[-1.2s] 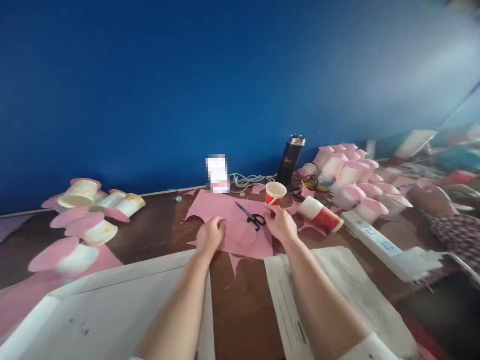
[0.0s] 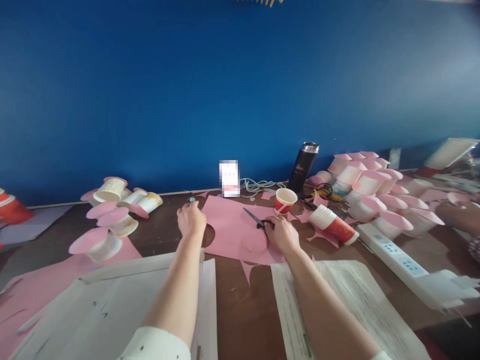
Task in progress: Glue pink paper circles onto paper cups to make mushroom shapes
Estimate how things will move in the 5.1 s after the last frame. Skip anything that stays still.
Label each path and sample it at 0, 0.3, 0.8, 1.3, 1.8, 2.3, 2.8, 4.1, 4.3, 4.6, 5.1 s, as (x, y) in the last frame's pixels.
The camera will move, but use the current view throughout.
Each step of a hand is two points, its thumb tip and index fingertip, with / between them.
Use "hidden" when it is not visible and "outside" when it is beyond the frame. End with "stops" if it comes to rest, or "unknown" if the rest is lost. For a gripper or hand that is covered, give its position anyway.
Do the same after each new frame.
purple glue stick: hidden hidden hidden (195, 202) (256, 215) (259, 215) (258, 217) (263, 213) (262, 213) (275, 206) (268, 212)
purple glue stick cap: hidden hidden hidden (187, 212) (252, 226) (249, 226) (248, 227) (254, 225) (253, 226) (258, 234) (210, 219)
left hand: (197, 210)/(197, 202) (203, 208)/(202, 208) (204, 213)/(203, 211) (191, 214)/(188, 210) (252, 230)/(251, 224) (253, 233)/(247, 224) (250, 231)/(246, 231) (257, 230)/(249, 232) (257, 230)/(249, 232) (261, 237)/(253, 241) (214, 221)/(207, 224)
right hand: (268, 224)/(265, 221) (268, 223)/(266, 221) (268, 224)/(266, 221) (267, 218)/(264, 213) (256, 217)/(254, 224) (259, 215)/(258, 224) (256, 217)/(258, 227) (262, 210)/(268, 223) (262, 209)/(267, 223) (273, 201)/(275, 216) (265, 213)/(270, 225)

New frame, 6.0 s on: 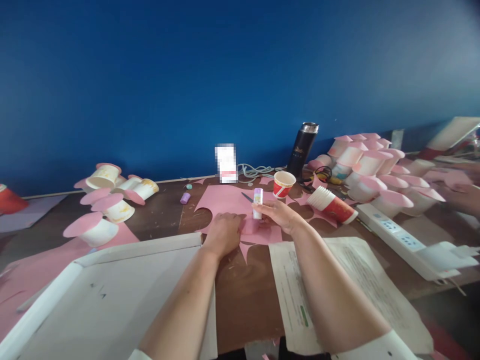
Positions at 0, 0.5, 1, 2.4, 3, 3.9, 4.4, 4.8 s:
purple glue stick: (258, 203) (254, 205) (256, 201) (250, 207) (246, 211) (262, 195) (248, 210) (248, 215)
left hand: (237, 226)/(247, 217) (233, 223)/(242, 217) (248, 226)/(241, 229) (240, 213)/(238, 219) (238, 214)/(237, 220) (237, 215)/(236, 218) (239, 213)/(238, 220) (237, 215)/(236, 222)
right hand: (254, 206)/(256, 212) (249, 207)/(251, 214) (251, 202)/(253, 211) (243, 216)/(247, 218) (244, 218)/(250, 219) (251, 204)/(258, 209) (247, 219)/(252, 220) (246, 224)/(254, 224)

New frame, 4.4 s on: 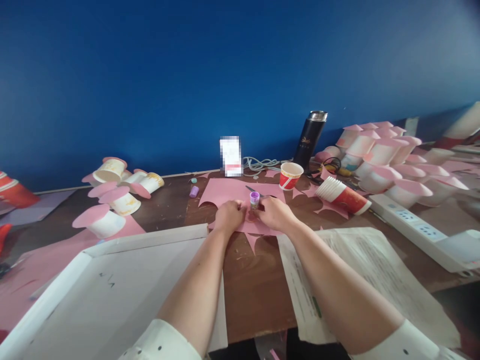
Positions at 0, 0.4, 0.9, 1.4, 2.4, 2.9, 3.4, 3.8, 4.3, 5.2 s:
purple glue stick: (254, 202) (255, 206) (254, 202) (257, 203) (278, 179) (277, 179) (277, 180) (275, 182) (257, 191) (253, 195)
purple glue stick cap: (193, 192) (193, 192) (193, 192) (193, 192) (193, 192) (204, 189) (216, 185) (243, 206) (239, 203) (239, 203)
left hand: (246, 205)/(244, 213) (243, 207)/(242, 214) (245, 206)/(243, 213) (243, 207)/(242, 214) (244, 206)/(245, 208) (205, 182)/(207, 183) (220, 188)/(218, 186) (244, 209)/(243, 202) (243, 206)/(241, 200) (242, 206)/(240, 199)
right hand: (253, 210)/(258, 212) (254, 215)/(262, 216) (252, 210)/(258, 211) (254, 212)/(261, 214) (273, 179)/(273, 183) (275, 176)/(268, 177) (273, 179)/(267, 178) (267, 182)/(264, 182) (250, 195)/(250, 195) (247, 201)/(250, 199)

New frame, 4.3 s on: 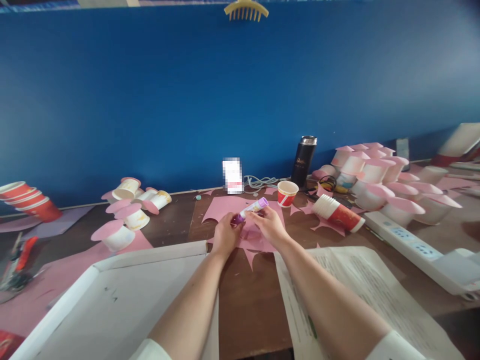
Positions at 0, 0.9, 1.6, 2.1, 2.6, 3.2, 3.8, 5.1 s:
purple glue stick: (254, 208) (250, 212) (248, 212) (211, 204) (205, 212) (199, 212) stops
purple glue stick cap: (238, 219) (238, 219) (238, 219) (207, 213) (200, 218) (193, 218) stops
pink paper circle: (251, 233) (251, 233) (251, 233) (251, 233) (251, 233) (251, 233) (247, 231) (241, 207)
left hand: (242, 222)/(240, 216) (242, 222)/(240, 215) (240, 222)/(240, 216) (209, 216)/(207, 217) (203, 219)/(197, 215) (234, 227)/(235, 229) (238, 226)/(234, 229) (237, 212)/(234, 222)
right hand: (247, 212)/(248, 212) (245, 217)/(248, 216) (240, 217)/(244, 219) (261, 211)/(260, 208) (261, 218)/(263, 219) (258, 220)/(260, 224) (256, 222)/(257, 220) (248, 212)/(252, 217)

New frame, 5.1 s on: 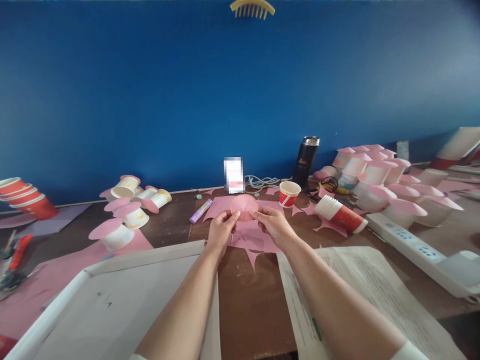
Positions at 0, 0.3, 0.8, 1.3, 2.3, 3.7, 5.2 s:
right hand: (251, 212)/(255, 217) (251, 212)/(256, 217) (250, 211)/(254, 216) (250, 212)/(254, 217) (244, 220)/(247, 224) (242, 222)/(244, 224) (244, 216)/(248, 219)

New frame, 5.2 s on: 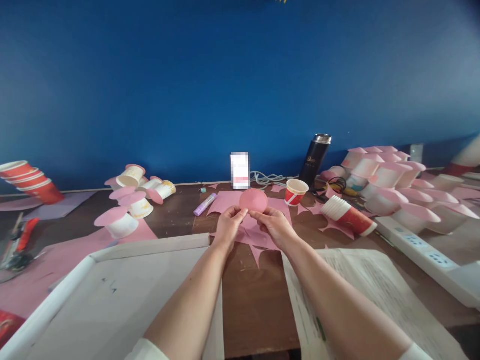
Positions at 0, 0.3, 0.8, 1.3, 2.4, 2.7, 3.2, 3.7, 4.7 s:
pink paper circle: (253, 201) (249, 201) (257, 203) (246, 203) (249, 212) (250, 213) (240, 205) (233, 202) (227, 203)
red and white paper cup: (295, 192) (295, 192) (295, 192) (295, 192) (295, 192) (295, 192) (296, 192) (274, 181) (264, 206)
left hand: (247, 208)/(245, 214) (244, 208)/(242, 214) (255, 214)/(252, 218) (240, 208)/(240, 209) (245, 209)/(242, 215) (245, 209)/(247, 212) (237, 205)/(233, 209) (231, 203)/(227, 204) (223, 204)/(218, 197)

